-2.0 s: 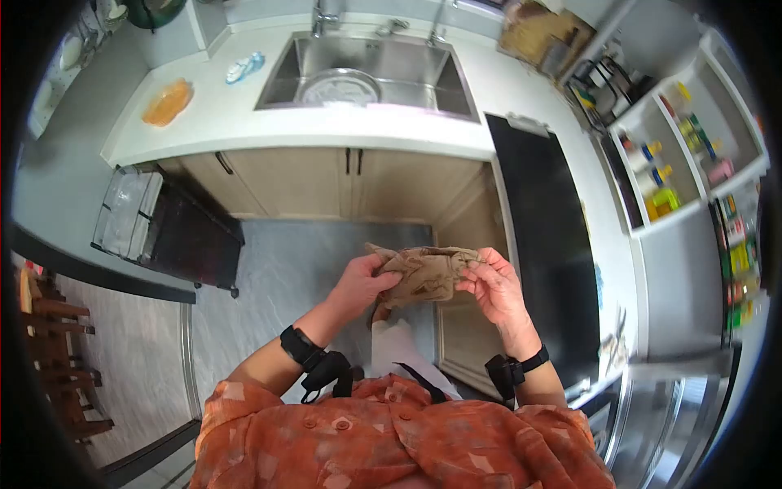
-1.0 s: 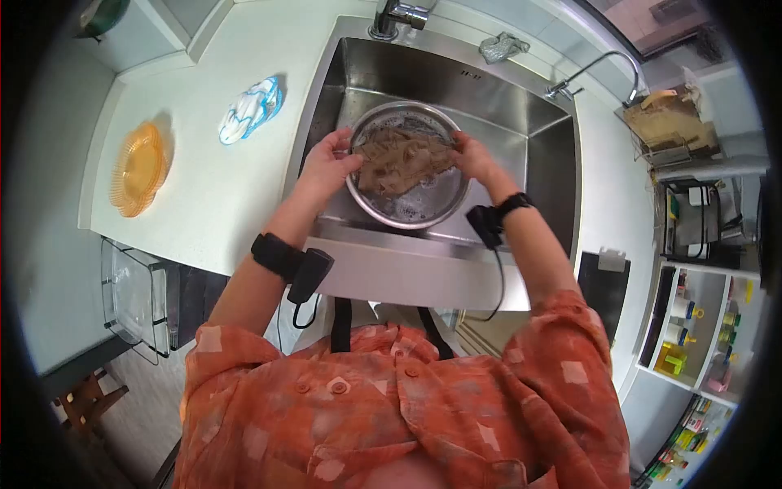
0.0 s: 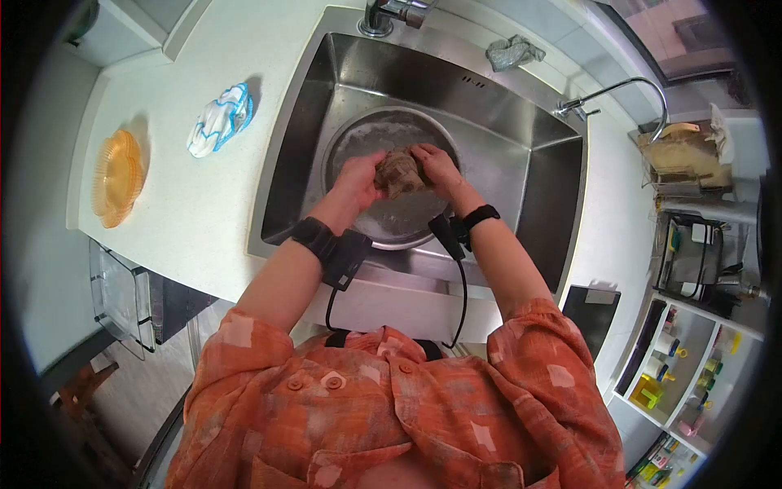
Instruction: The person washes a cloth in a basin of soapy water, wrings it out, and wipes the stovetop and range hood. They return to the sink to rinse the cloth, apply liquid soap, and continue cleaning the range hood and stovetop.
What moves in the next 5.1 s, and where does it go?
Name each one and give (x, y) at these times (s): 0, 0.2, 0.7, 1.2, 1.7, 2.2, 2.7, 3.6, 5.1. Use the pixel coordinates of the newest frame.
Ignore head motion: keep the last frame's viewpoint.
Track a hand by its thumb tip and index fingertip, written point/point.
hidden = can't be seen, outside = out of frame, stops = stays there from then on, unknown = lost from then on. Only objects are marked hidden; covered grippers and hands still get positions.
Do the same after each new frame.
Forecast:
brown cloth: (400, 172) (385, 186) (392, 192) (396, 175) (384, 195) (407, 184) (501, 202) (663, 251) (494, 248)
yellow dish soap jug with pump: outside outside outside outside outside (628, 106) (624, 231) (629, 240) (629, 240)
left hand: (382, 153)/(390, 157) (383, 147)/(390, 155) (388, 146)/(399, 156) (414, 188)/(395, 190) (386, 199)/(385, 188) (406, 186)/(418, 164) (503, 202)/(508, 174) (665, 243)/(673, 236) (497, 197)/(506, 207)
right hand: (409, 146)/(406, 154) (381, 148)/(387, 151) (389, 155)/(391, 167) (585, 5)/(582, 6) unknown

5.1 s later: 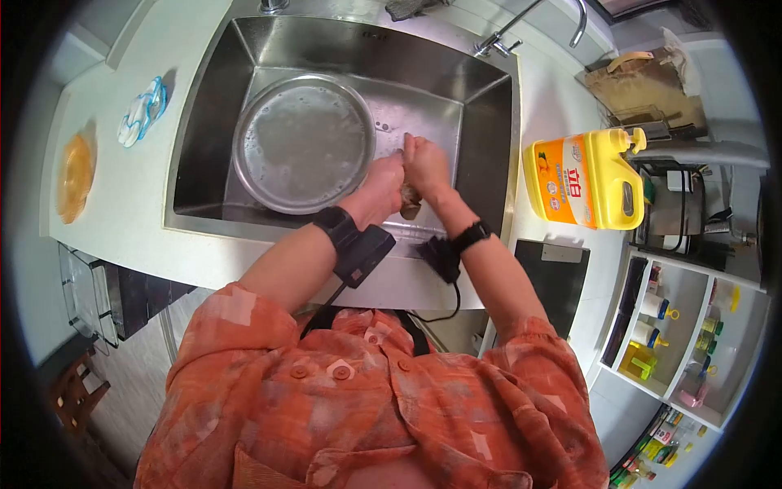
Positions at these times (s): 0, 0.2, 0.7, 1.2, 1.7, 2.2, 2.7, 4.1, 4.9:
brown cloth: (409, 199) (416, 189) (434, 163) (404, 163) (414, 169) (424, 174) (434, 146) (419, 155) (415, 173)
left hand: (405, 143)/(418, 153) (401, 138)/(412, 151) (410, 170)/(398, 170) (402, 133)/(412, 135) (405, 131)/(414, 139) (420, 127)/(427, 142) (425, 156)/(424, 152) (405, 137)/(408, 130) (413, 134)/(420, 143)
right hand: (404, 134)/(408, 150) (393, 144)/(397, 159) (467, 129)/(459, 142) (414, 136)/(416, 130) (405, 137)/(405, 150) (432, 139)/(434, 152) (461, 145)/(459, 147) (437, 146)/(430, 141) (417, 131)/(417, 144)

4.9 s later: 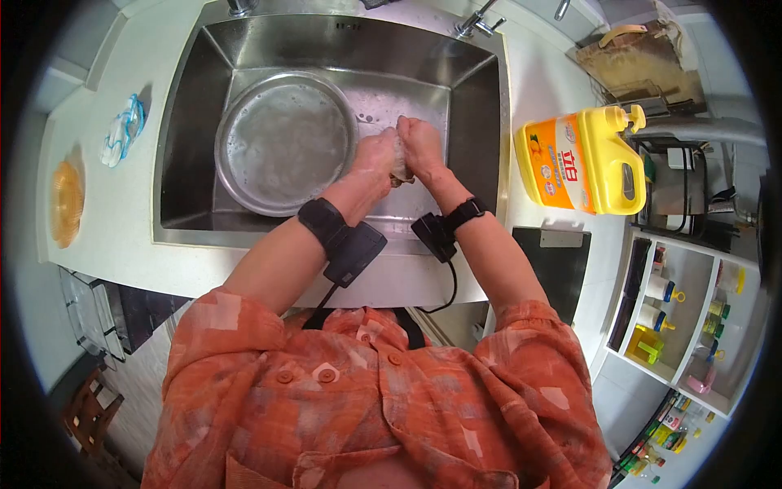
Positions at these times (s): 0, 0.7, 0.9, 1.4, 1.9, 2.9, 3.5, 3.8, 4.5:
brown cloth: (400, 165) (389, 147) (388, 148) (389, 170) (341, 162) (257, 153) (258, 153) (272, 153) (240, 161)
left hand: (394, 124)/(402, 133) (373, 122)/(381, 116) (369, 125)/(373, 127) (379, 125)/(387, 138) (340, 111)/(350, 121) (279, 136)/(287, 136) (276, 138)/(280, 143) (274, 173)/(276, 172) (267, 167)/(269, 163)
right hand: (400, 120)/(401, 135) (398, 167)/(402, 169) (401, 129)/(397, 136) (385, 121)/(389, 131) (338, 120)/(342, 132) (242, 141)/(244, 143) (235, 142)/(239, 143) (255, 129)/(258, 124) (222, 157)/(225, 153)

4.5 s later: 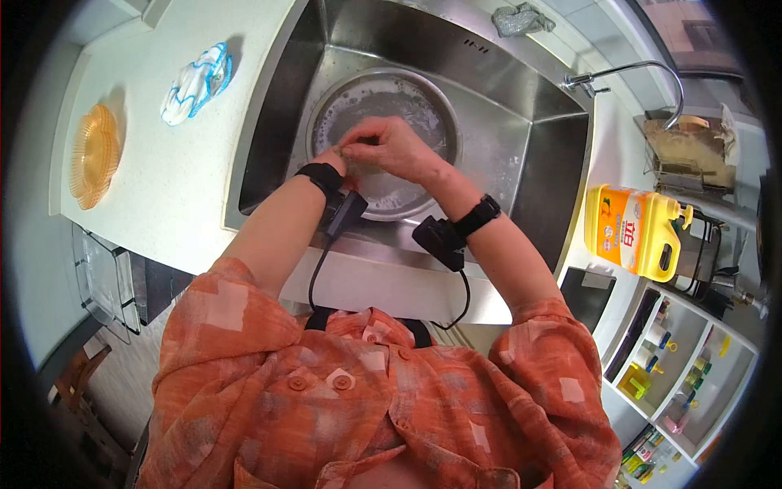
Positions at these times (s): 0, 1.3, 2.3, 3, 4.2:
brown cloth: (349, 156) (381, 131) (360, 134) (367, 144) (424, 160)
left hand: (372, 168)/(369, 162) (356, 109)/(349, 111) (363, 112)/(372, 115) (367, 117)/(373, 123) (439, 143)/(438, 152)
right hand: (346, 154)/(344, 148) (399, 145)/(403, 142) (355, 136)/(363, 124) (375, 139)/(370, 130) (436, 143)/(430, 139)

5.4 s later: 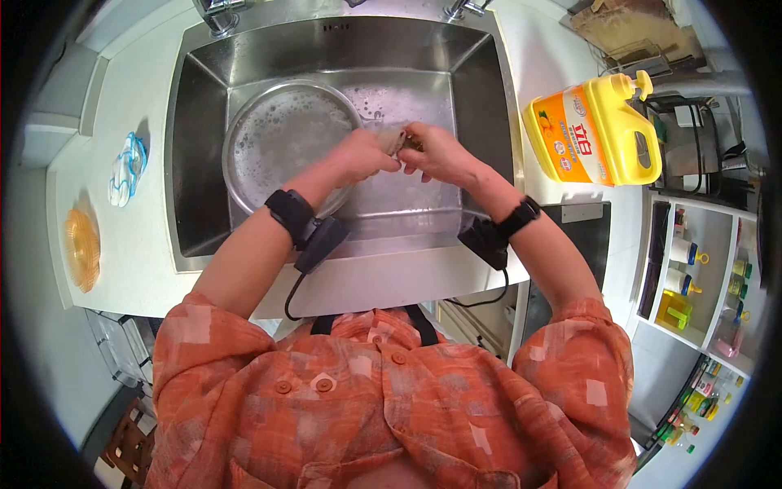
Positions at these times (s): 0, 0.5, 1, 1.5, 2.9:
brown cloth: (390, 142) (377, 140) hidden hidden (419, 169)
left hand: (393, 167)/(384, 165) (403, 148)/(397, 153) (409, 203)/(403, 189) (394, 170)/(392, 164) (410, 170)/(408, 160)
right hand: (405, 150)/(399, 148) (430, 152)/(414, 131) (404, 176)/(402, 159) (403, 174)/(400, 173) (407, 196)/(417, 189)

